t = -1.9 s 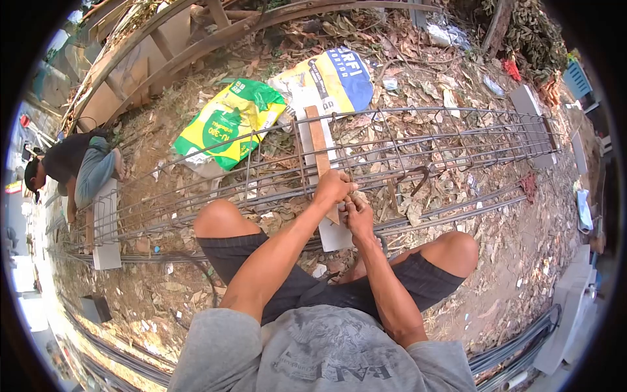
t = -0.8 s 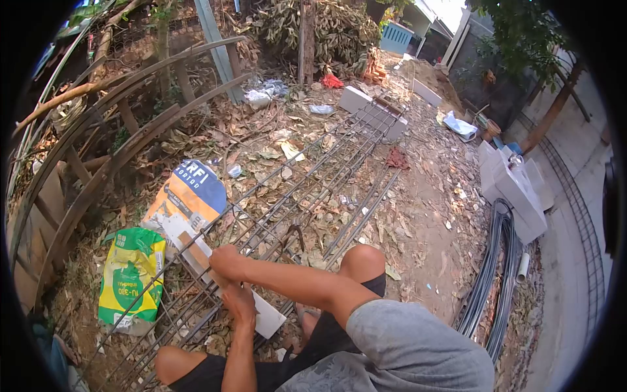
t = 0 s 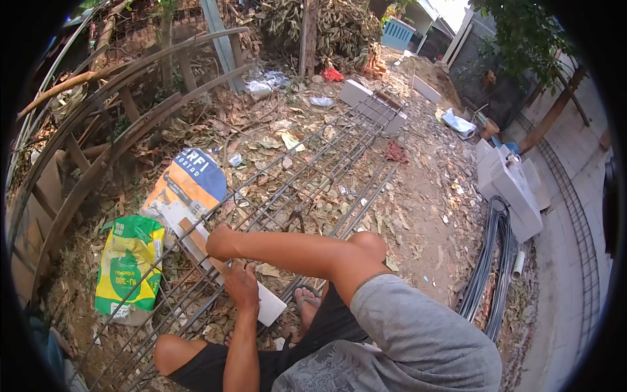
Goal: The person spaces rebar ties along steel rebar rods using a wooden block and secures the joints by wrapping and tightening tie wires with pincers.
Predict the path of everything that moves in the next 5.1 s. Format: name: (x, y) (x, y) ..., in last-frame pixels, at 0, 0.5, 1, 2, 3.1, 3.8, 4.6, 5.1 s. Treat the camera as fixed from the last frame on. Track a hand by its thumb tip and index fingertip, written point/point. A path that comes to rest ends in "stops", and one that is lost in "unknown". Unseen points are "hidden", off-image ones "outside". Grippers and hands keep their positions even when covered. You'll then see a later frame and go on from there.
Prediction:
steel pincers: (293, 221) (293, 221) (293, 221) (293, 221) (291, 228) (289, 260) (282, 272) (281, 291)
thin tie wire: (225, 262) (233, 257) (225, 254) (253, 266) stops
right hand: (226, 259)/(221, 254) (215, 251)/(238, 252) (219, 229)/(222, 242) (253, 266)/(262, 273) (294, 213)/(302, 213) (294, 275)/(289, 259) (303, 287)/(283, 265) (285, 300)/(277, 290)

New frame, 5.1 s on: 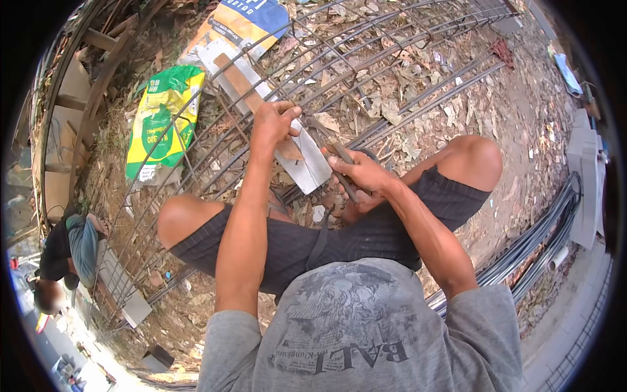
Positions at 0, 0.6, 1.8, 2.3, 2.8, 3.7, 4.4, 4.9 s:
steel pincers: (333, 152) (331, 153) (330, 136) (331, 138) (336, 132) (330, 133) (331, 145) (330, 144)
right hand: (335, 166)/(329, 149) (328, 171)/(326, 157) (334, 143)/(340, 140) (336, 154)/(344, 143) (347, 153)/(364, 136) (347, 149)/(349, 140) (335, 178)/(334, 170) (338, 166)/(349, 160)

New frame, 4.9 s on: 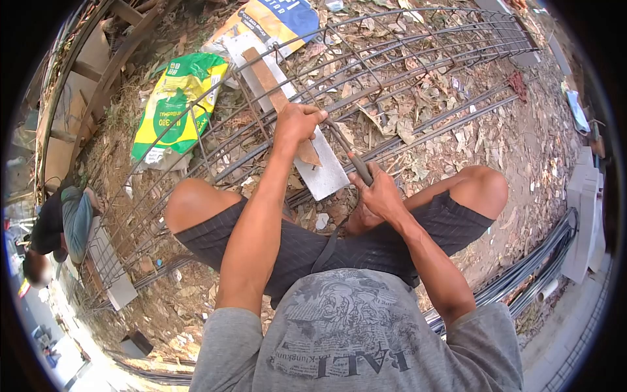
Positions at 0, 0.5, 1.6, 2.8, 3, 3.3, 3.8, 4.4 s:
steel pincers: (350, 154) (346, 160) (346, 160) (359, 145) (352, 151) (350, 155) (355, 164) (369, 172)
left hand: (325, 113)/(320, 116) (327, 114)/(318, 114) (321, 108)/(317, 111) (310, 93)/(313, 113) (307, 92)/(312, 110) (306, 95)/(312, 112) (102, 126)/(162, 23) unknown
right hand: (353, 177)/(364, 172) (347, 182)/(347, 182) (347, 191)/(349, 180) (371, 172)/(388, 154) (356, 177)/(365, 170) (351, 191)/(355, 171) (356, 181)/(364, 160) (363, 182)/(363, 169)

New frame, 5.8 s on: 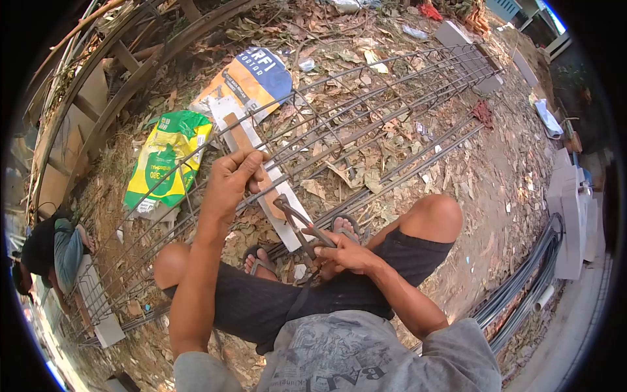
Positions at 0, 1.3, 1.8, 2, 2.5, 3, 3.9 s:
steel pincers: (304, 227) (321, 166) stops
thin tie wire: (266, 163) (286, 194) (266, 187) (269, 196) (247, 206) (245, 208) hidden
left hand: (253, 152)/(261, 155) (265, 200)/(278, 209) (255, 198)/(263, 198) (217, 168)/(214, 164) (218, 137)/(217, 133) (211, 137)/(209, 135) (150, 211)/(144, 212)
right hand: (318, 251)/(309, 231) (301, 193)/(301, 190) (277, 178)/(273, 171) (271, 194)/(274, 189) (247, 208)/(248, 200) stops

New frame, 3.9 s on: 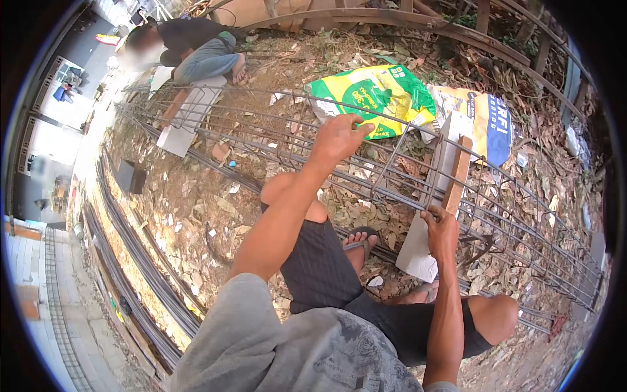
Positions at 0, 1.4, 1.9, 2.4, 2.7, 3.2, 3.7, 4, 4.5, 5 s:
left hand: (368, 129)/(354, 121) (326, 140)/(321, 132) (285, 130)/(284, 123) (288, 108)/(275, 103) (304, 115)/(290, 108) (303, 114)/(304, 114) (309, 109)/(309, 111) (312, 111)/(313, 112) (310, 108)/(310, 110) (305, 104)/(303, 108)

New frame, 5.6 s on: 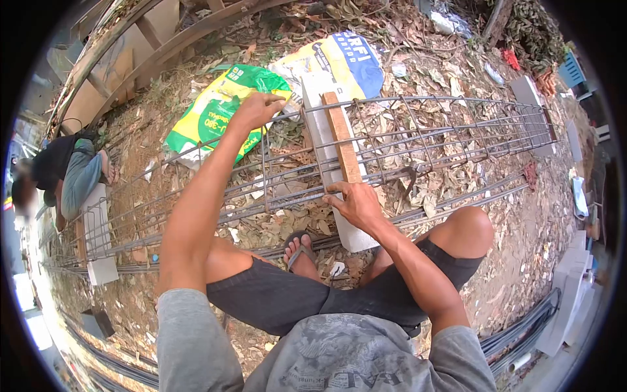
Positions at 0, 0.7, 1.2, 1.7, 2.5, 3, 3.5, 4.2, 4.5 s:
thin tie wire: (324, 199) (341, 179) (382, 146) (315, 87) (304, 115) (303, 117) (304, 116) (317, 95) (325, 83)
rectangular rebar stirrup: (265, 169) (265, 169) (265, 169) (265, 169) (265, 169) (264, 171) (257, 173) (253, 174) (251, 174)
left hand: (282, 105)/(279, 101) (301, 110)/(297, 108) (302, 112)/(301, 109) (303, 107)/(302, 110) (286, 113)/(275, 122) (260, 132)/(256, 132) (265, 135)/(250, 127) (256, 129)/(250, 123) (297, 108)/(293, 107)
right hand: (327, 199)/(332, 190) (348, 177)/(345, 179) (393, 142)/(388, 145) (317, 79)/(323, 78) (305, 108)/(311, 106) (305, 108)/(309, 107) (305, 108)/(308, 107) (322, 84)/(325, 85) (332, 69)/(333, 69)

